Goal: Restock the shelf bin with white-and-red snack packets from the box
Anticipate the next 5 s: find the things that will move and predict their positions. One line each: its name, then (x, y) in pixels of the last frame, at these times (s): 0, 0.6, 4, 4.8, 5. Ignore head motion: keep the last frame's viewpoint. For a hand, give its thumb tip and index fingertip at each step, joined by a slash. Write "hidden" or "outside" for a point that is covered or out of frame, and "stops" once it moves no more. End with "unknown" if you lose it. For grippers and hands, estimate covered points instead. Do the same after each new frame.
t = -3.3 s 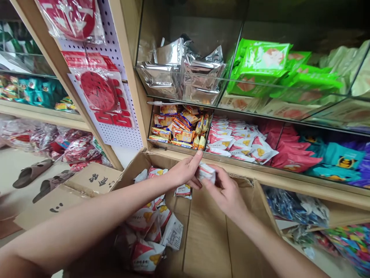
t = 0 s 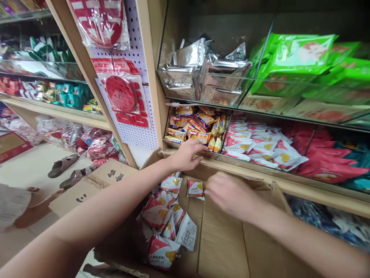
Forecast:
white-and-red snack packet: (196, 188) (204, 182) hidden hidden hidden
right hand: (210, 187)/(208, 189) (205, 179)/(205, 173) (228, 116)/(225, 115) unknown

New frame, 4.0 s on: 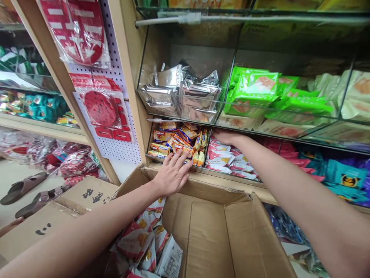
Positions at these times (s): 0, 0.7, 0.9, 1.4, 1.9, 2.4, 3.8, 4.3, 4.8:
white-and-red snack packet: (171, 259) (171, 259) (171, 259) (180, 238) (207, 186) (211, 189) hidden hidden hidden
left hand: (189, 175)/(193, 163) (189, 176)/(193, 163) (188, 176)/(194, 164) (186, 175)/(194, 168) (202, 186)/(203, 178) (198, 197)/(212, 193) (185, 168)/(190, 169) (185, 169)/(190, 169) (186, 172)/(191, 171)

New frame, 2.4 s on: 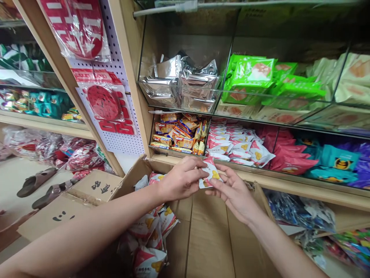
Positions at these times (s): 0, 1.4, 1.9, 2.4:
left hand: (197, 181)/(210, 176) (185, 157)/(190, 157) (186, 157)/(190, 158) (187, 160)/(191, 159)

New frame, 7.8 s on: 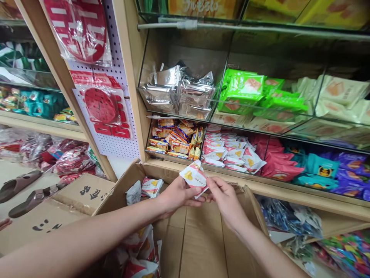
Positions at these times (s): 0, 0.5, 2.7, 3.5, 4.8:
white-and-red snack packet: (195, 178) (229, 155) hidden hidden hidden
white-and-red snack packet: (151, 186) (151, 186) (151, 186) hidden (191, 200)
left hand: (205, 189)/(205, 182) (193, 169)/(195, 168) (180, 166)/(184, 165) (155, 197)/(160, 191) (195, 180)/(189, 193)
right hand: (210, 179)/(204, 179) (230, 159)/(228, 154) (227, 143)/(229, 138) (198, 223)/(196, 223) (199, 188)/(191, 194)

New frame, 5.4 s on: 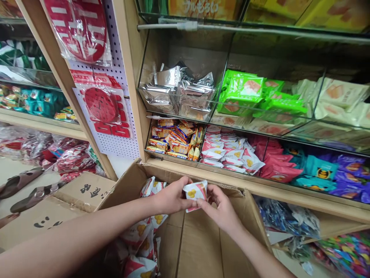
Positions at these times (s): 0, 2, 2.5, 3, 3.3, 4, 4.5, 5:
left hand: (198, 207)/(195, 193) (178, 172)/(184, 171) (153, 203)/(165, 194) unknown
right hand: (199, 200)/(200, 189) (224, 146)/(226, 143) (195, 223)/(195, 222) (202, 213)/(202, 214) (239, 145)/(233, 143) (242, 147)/(241, 147) (232, 156)/(228, 156) (199, 196)/(199, 189)

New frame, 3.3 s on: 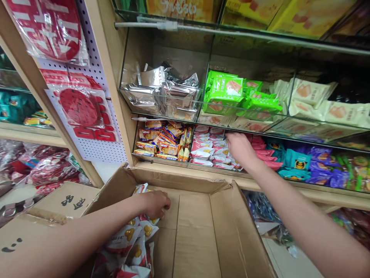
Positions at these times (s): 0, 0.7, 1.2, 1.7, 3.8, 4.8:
white-and-red snack packet: hidden hidden hidden (168, 209) (173, 216) (192, 194)
left hand: (162, 218)/(170, 212) (164, 219)/(171, 208) (158, 222)/(161, 219) (186, 181)/(182, 184) (169, 227)/(180, 208) (192, 200)/(191, 175)
right hand: (226, 144)/(221, 142) (230, 145)/(229, 146) (220, 156)/(217, 156) (190, 197)/(190, 190) (206, 130)/(210, 126) (201, 184)/(197, 188)

